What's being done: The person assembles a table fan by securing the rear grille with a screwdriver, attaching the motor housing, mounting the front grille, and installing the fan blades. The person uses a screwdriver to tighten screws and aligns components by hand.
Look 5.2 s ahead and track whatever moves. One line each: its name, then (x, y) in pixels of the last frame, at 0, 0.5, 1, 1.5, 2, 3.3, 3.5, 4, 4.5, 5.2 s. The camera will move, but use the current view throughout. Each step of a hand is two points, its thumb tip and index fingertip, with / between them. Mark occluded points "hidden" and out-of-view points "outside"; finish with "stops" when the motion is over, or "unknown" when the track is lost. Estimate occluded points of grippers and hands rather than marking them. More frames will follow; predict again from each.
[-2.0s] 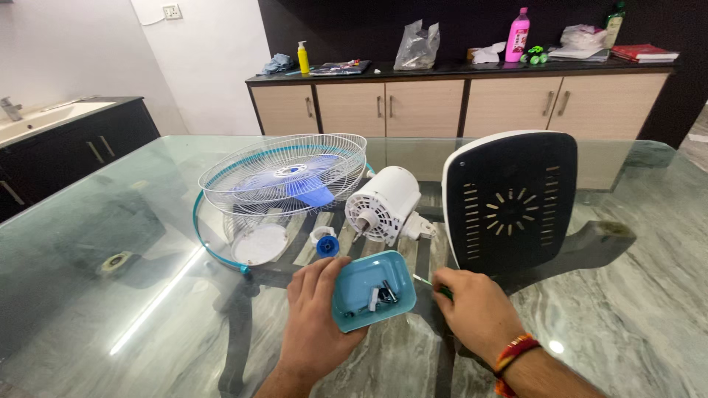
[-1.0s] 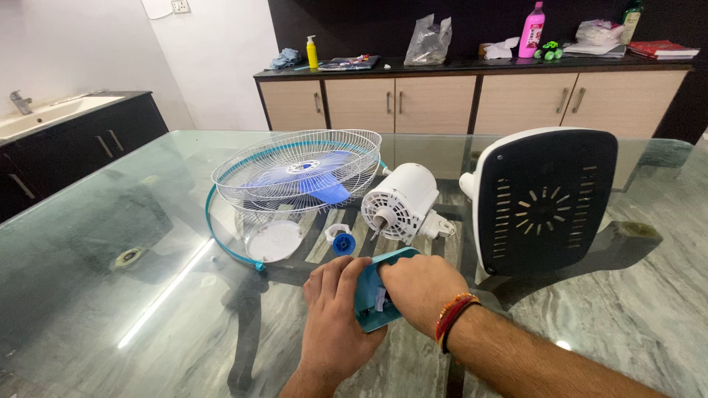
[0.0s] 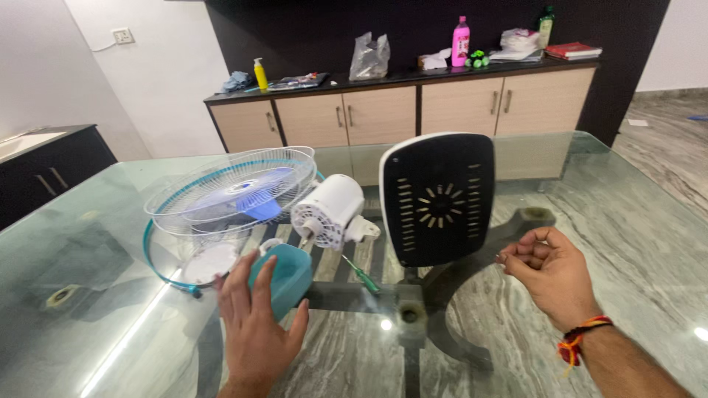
green screwdriver: (363, 276) (363, 276) (363, 276) (363, 276) (363, 276) (365, 260) (447, 271) (512, 274) (493, 286) (490, 287)
white fan stand with black base plate: (438, 202) (433, 195) (480, 205) (497, 201) (499, 204) (495, 204) (495, 204) (489, 207) (491, 203) (492, 203)
small metal screw: (499, 256) (497, 251) (482, 265) (466, 269) (465, 270) hidden hidden (457, 271) (460, 264) (462, 264)
left hand: (303, 306)/(270, 258) (409, 250)/(378, 229) (437, 227)/(400, 209) (461, 241)/(458, 244) (459, 243)/(455, 248) (381, 268)/(359, 260) (454, 279)/(439, 280) (447, 248)/(433, 237) (446, 241)/(432, 232) (449, 240)/(434, 231)
right hand: (509, 257)/(519, 248) (508, 251)/(520, 244) (489, 266)/(499, 253) (471, 273)/(480, 258) (471, 275)/(481, 262) (458, 277)/(456, 286) (454, 271)/(436, 277) (505, 278)/(512, 279) (485, 291)/(493, 292) (486, 289)/(494, 293)

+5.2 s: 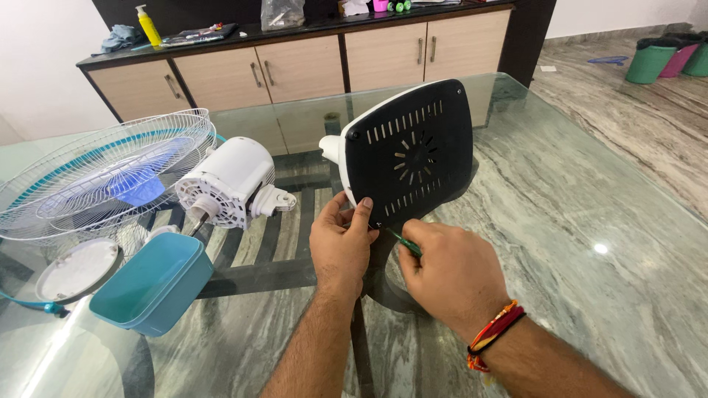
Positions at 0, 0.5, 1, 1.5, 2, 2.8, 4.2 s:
green screwdriver: (407, 244) (396, 235) (391, 231) (395, 235) (401, 232) (402, 237) (396, 227)
right hand: (404, 247)/(412, 250) (401, 239)/(418, 253) (402, 235)/(414, 252) (403, 230)/(412, 253) (407, 221)/(409, 233) (405, 247)/(411, 252) (396, 234)/(403, 247)

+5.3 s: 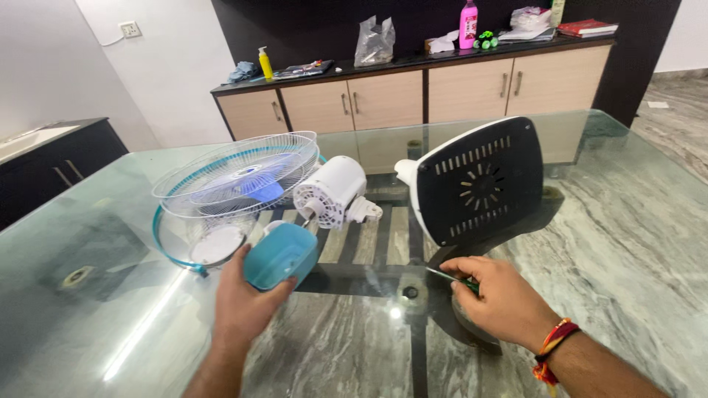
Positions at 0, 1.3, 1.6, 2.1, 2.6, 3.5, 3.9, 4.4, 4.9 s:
teal plastic container: (281, 256) (304, 281) (300, 282) (280, 269) (312, 269) stops
green screwdriver: (460, 281) (425, 271) stops
white fan stand with black base plate: (476, 184) (476, 184) (476, 184) (476, 184) (511, 184) (481, 192) (493, 182) (505, 180) (503, 180)
small metal screw: (444, 243) (444, 243) (444, 243) hidden hidden (434, 231) (444, 191) (459, 179) (461, 178)
small metal screw: hidden hidden hidden hidden (557, 231) (527, 247) (519, 251) stops
left hand: (291, 282)/(241, 242) (321, 309)/(294, 253) (323, 312)/(293, 254) (292, 292)/(249, 249) (458, 235)/(403, 203) (481, 232)/(431, 223) (500, 229)/(460, 219) (508, 238)/(487, 230) (509, 237)/(487, 227)
right hand: (450, 285)/(443, 267) (341, 285)/(337, 288) (339, 290)/(336, 288) (444, 239)/(443, 241) (565, 235)/(564, 234) (535, 252)/(529, 249) (530, 255)/(525, 252) stops

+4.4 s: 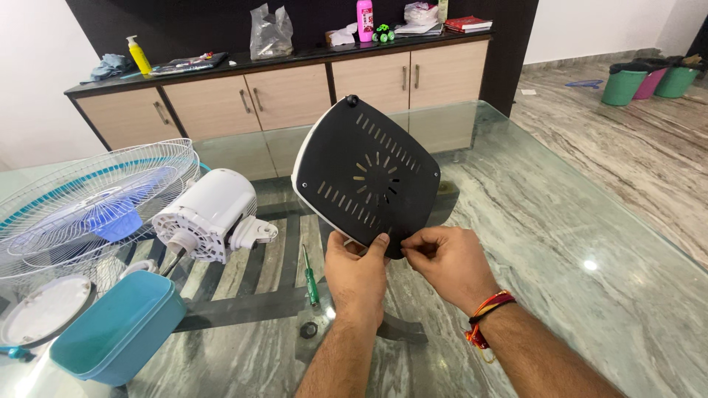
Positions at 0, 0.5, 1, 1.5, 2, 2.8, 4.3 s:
green screwdriver: (311, 280) (311, 280) (312, 278) (313, 276) (433, 214) (406, 239) (387, 240)
white fan stand with black base plate: (370, 178) (370, 178) (366, 177) (384, 159) (370, 173) (335, 158) (350, 166)
small metal screw: (304, 185) (306, 183) (303, 180) (308, 171) (314, 161) (258, 152) (287, 144)
small metal screw: (400, 247) (402, 251) (400, 249) (404, 223) (396, 246) (363, 231) (364, 241)
left hand: (383, 237)/(365, 231) (384, 237)/(365, 228) (364, 238)/(348, 233) (317, 262)/(293, 242) (378, 220)/(351, 209) (336, 213)/(330, 205) (346, 218)/(334, 209)
right hand: (407, 252)/(405, 246) (404, 253)/(408, 248) (407, 260)/(418, 248) (395, 261)/(401, 249) (440, 219)/(436, 212) (400, 244)/(400, 232) (392, 235)/(411, 257)

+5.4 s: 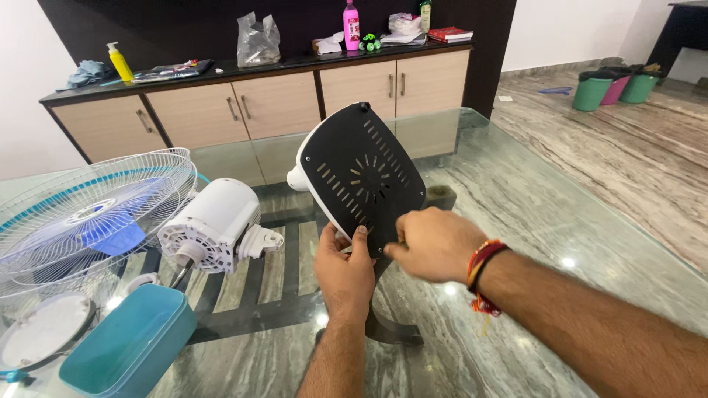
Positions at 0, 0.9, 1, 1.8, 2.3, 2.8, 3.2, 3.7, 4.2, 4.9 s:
green screwdriver: hidden hidden hidden hidden hidden (408, 253) (396, 294) (406, 279) (406, 279) (173, 322)
white fan stand with black base plate: (363, 178) (365, 179) (364, 178) (362, 178) (363, 180) (365, 177) (366, 179) (404, 181) (434, 166) (445, 180)
left hand: (361, 230)/(349, 222) (361, 230)/(351, 224) (361, 229)/(351, 224) (362, 230)/(353, 225) (364, 231)/(353, 228) (365, 230)/(351, 227) (371, 228)/(359, 226) (388, 230)/(390, 229) (360, 243)/(356, 234) (183, 325)/(174, 317)
right hand: (393, 248)/(411, 248) (398, 266)/(413, 260) (400, 262)/(414, 256) (405, 250)/(416, 255) (414, 262)/(409, 259) (408, 247)/(404, 267) (390, 309)/(399, 286) (417, 238)/(453, 196) (456, 208)/(477, 187) (456, 225)/(488, 172)

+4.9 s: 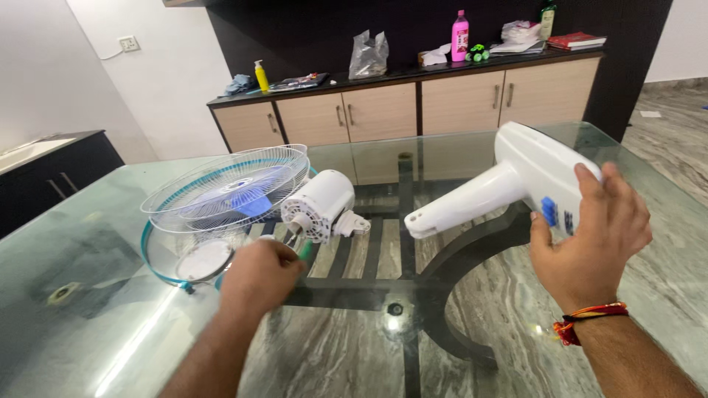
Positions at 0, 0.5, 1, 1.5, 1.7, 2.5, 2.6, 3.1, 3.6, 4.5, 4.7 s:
teal plastic container: (260, 270) (260, 270) (260, 270) (260, 270) (260, 270) (260, 270) (260, 270) (273, 263) (283, 266) (289, 256) (291, 256)
green screwdriver: (304, 253) (330, 253) (316, 253) stops
white fan stand with black base plate: (531, 180) (529, 182) (530, 174) (503, 189) (503, 191) (508, 196) (510, 198) (434, 188) stops
white fan motor housing: (319, 206) (319, 206) (320, 202) (320, 203) (319, 203) (350, 206) (349, 204) (354, 198) (361, 204) stops
bolt with white knob: hidden hidden hidden hidden hidden hidden hidden hidden (297, 267) (415, 188) (419, 188)
left hand: (301, 265)/(294, 260) (326, 266)/(322, 259) (358, 213)/(339, 232) (350, 214)/(328, 234) (349, 213)/(328, 228) (373, 213)/(364, 227) (369, 218)/(363, 228) (274, 293)/(236, 251) (283, 294)/(253, 249) stops
right hand: (538, 223)/(578, 175) (499, 230)/(508, 202) (447, 230)/(426, 192) (414, 238)/(403, 202) (408, 237)/(400, 201) (407, 235)/(400, 191) (406, 240)/(403, 190) (320, 240)/(320, 224) (305, 264)/(303, 260) (417, 190)/(417, 182) (418, 189)/(421, 183)

